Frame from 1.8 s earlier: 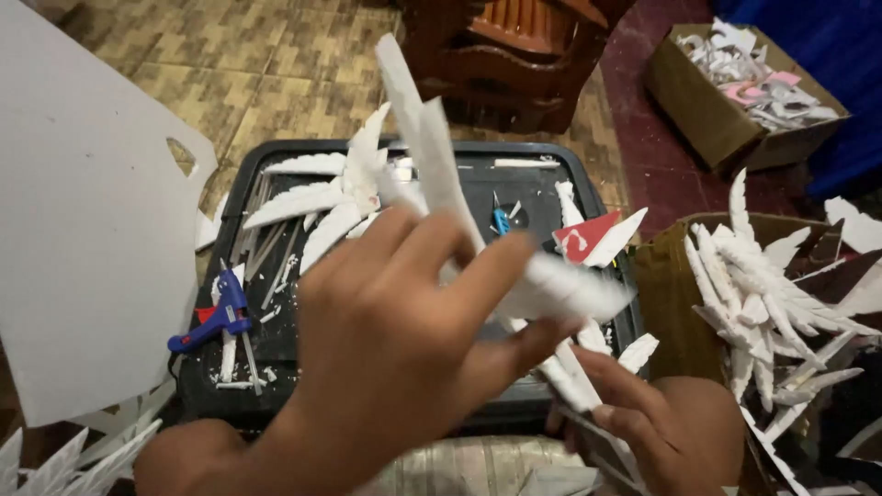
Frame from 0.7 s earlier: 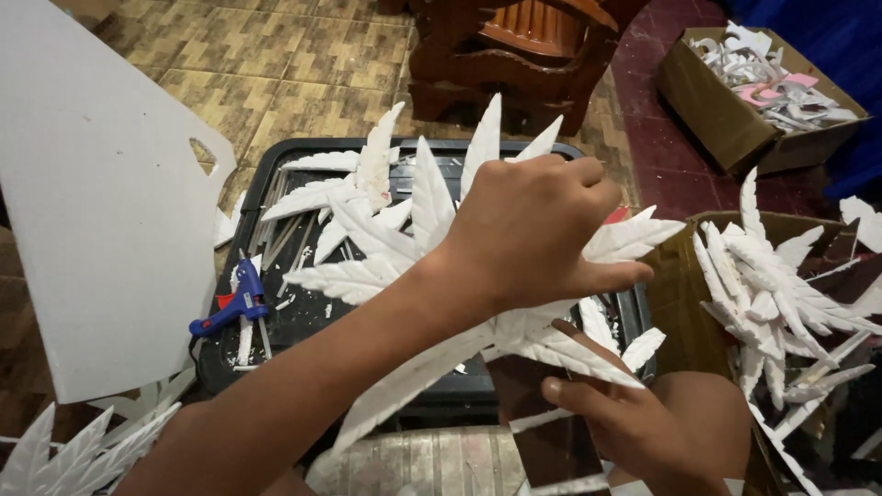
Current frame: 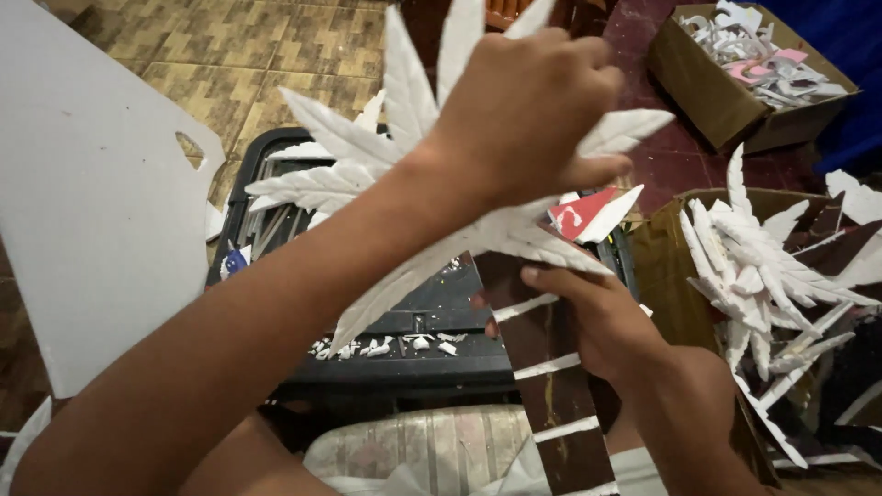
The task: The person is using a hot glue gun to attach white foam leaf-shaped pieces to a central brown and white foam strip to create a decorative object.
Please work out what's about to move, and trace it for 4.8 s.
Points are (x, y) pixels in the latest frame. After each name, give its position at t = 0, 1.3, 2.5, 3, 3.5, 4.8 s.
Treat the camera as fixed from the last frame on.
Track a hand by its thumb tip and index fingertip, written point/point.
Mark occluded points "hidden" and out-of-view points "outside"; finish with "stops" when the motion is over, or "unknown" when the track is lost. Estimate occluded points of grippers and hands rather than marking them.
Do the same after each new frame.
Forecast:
brown foam strip with white stripes: (549, 379) (508, 350) hidden hidden outside (326, 316)
white foam leaf cluster: (462, 172) (370, 301) stops
blue hot glue gun: (236, 262) (236, 262) (190, 284) (186, 288) (171, 285) (121, 176)
left hand: (616, 150)/(567, 113) (487, 308)/(495, 307) unknown
right hand: (537, 279)/(506, 258) (494, 272)/(489, 270) (197, 301)/(196, 329) (206, 289)/(200, 328) (240, 305)/(239, 324) (465, 346)/(436, 335)

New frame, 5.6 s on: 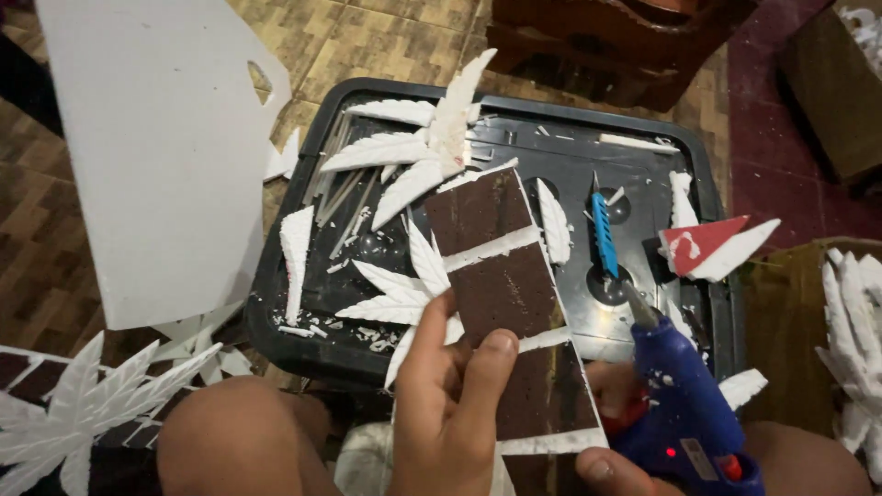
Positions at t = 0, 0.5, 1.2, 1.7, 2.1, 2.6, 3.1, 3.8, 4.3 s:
brown foam strip with white stripes: (531, 386) (545, 386) (538, 369) (528, 370) (527, 365) (540, 380) (527, 379) (532, 386) (493, 353)
blue hot glue gun: hidden hidden (665, 423) (647, 424) (652, 426) (677, 391) (656, 372) (659, 380) (658, 389)
left hand: (497, 348)/(482, 285) (530, 370)/(524, 345) (555, 404)/(529, 378) (536, 408)/(556, 395) (541, 398)/(556, 392) (516, 357)/(487, 299) (472, 326)/(452, 289) (479, 342)/(498, 314) (437, 339)/(413, 275)

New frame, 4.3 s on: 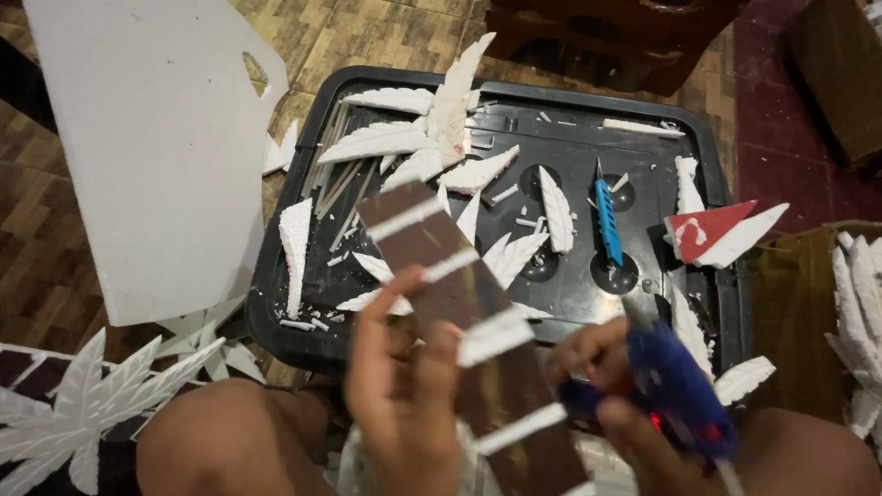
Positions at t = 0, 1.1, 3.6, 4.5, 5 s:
brown foam strip with white stripes: (496, 351) (446, 410) (478, 409) stops
blue hot glue gun: (668, 386) (571, 482) outside stops
left hand: (439, 338)/(413, 271) (436, 354)/(443, 306) (481, 458)/(478, 421) (483, 459)/(481, 419) (484, 455)/(474, 416)
right hand: (607, 411)/(610, 392) outside/(543, 489) outside outside outside

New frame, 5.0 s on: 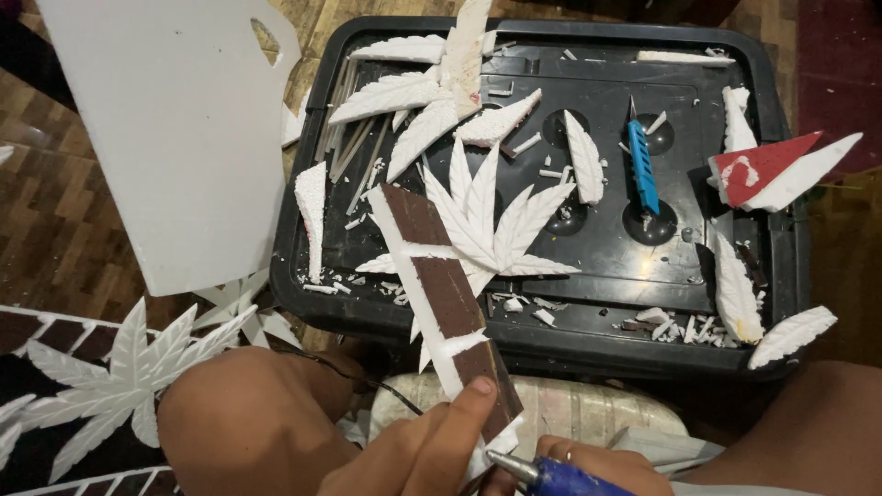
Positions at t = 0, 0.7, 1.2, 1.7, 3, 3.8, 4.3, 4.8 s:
brown foam strip with white stripes: (482, 393) (466, 395) (472, 391) (513, 408) (442, 304) stops
blue hot glue gun: (565, 481) (601, 471) (622, 418) (613, 418) (586, 394) (539, 369) (529, 262) (533, 272)
left hand: (496, 430)/(483, 391) (485, 441)/(462, 361) (477, 445)/(445, 348) (539, 473)/(528, 425) (575, 437)/(575, 413) (536, 404)/(552, 366) (532, 280)/(540, 274) (547, 301)/(539, 265)
right hand: (565, 472)/(543, 470) (583, 477)/(564, 478) (693, 417)/(589, 430) (746, 452)/(593, 380) (606, 415)/(558, 405) (612, 422)/(621, 412) (627, 308)/(629, 293) (639, 301)/(640, 289)

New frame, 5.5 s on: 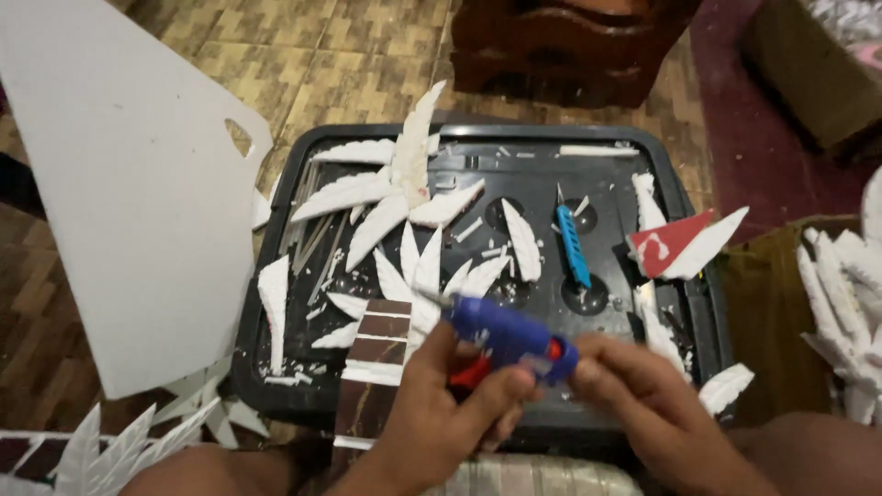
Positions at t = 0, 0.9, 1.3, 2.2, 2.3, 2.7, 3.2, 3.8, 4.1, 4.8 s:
blue hot glue gun: (507, 342) (539, 376) (549, 371) (515, 353) (519, 360) (535, 371) (528, 363) (543, 391) (535, 355) (587, 391)
left hand: (525, 383)/(520, 329) (563, 408)/(568, 351) (568, 413)/(578, 356) (532, 384)/(551, 333) (538, 397)/(556, 343) (548, 415)/(573, 359) (552, 395)/(564, 339) (557, 445)/(583, 380) (533, 385)/(573, 378) (348, 298)/(334, 336)
right hand: (587, 374)/(556, 375) (612, 406)/(607, 383) (625, 416)/(593, 426) (591, 393)/(597, 378) (599, 417)/(583, 395) (607, 402)/(616, 434) (599, 395)/(608, 383) (622, 427)/(599, 455) (644, 331)/(606, 382) (635, 366)/(562, 389)

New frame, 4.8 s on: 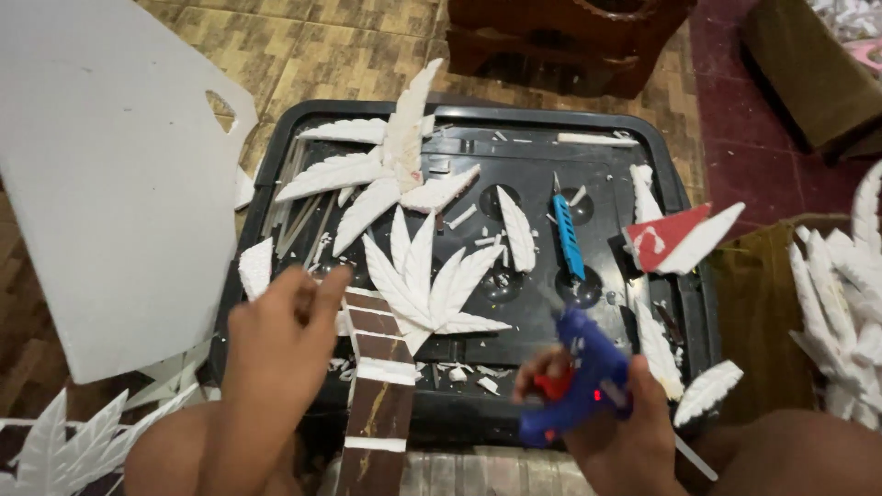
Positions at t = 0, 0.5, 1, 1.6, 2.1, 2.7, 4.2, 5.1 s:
brown foam strip with white stripes: (382, 393) (423, 389) (447, 389) (420, 372) (399, 375) (433, 383) (328, 468) (460, 372)
blue hot glue gun: (586, 379) (561, 403) (562, 413) (562, 421) (563, 379) (562, 436) (683, 473) (576, 420)
left hand: (340, 278)/(325, 316) (374, 310)/(432, 328) (391, 309)/(467, 340) (380, 307)/(457, 309) (362, 307)/(443, 295) (410, 344)/(457, 331) (311, 349)/(401, 335) (455, 310)/(495, 365)
right hand: (636, 355)/(560, 377) (607, 375)/(545, 422) (609, 374)/(561, 414) (607, 379)/(578, 401) (533, 440)/(522, 381) (573, 433)/(544, 455) outside (567, 444)/(515, 395)

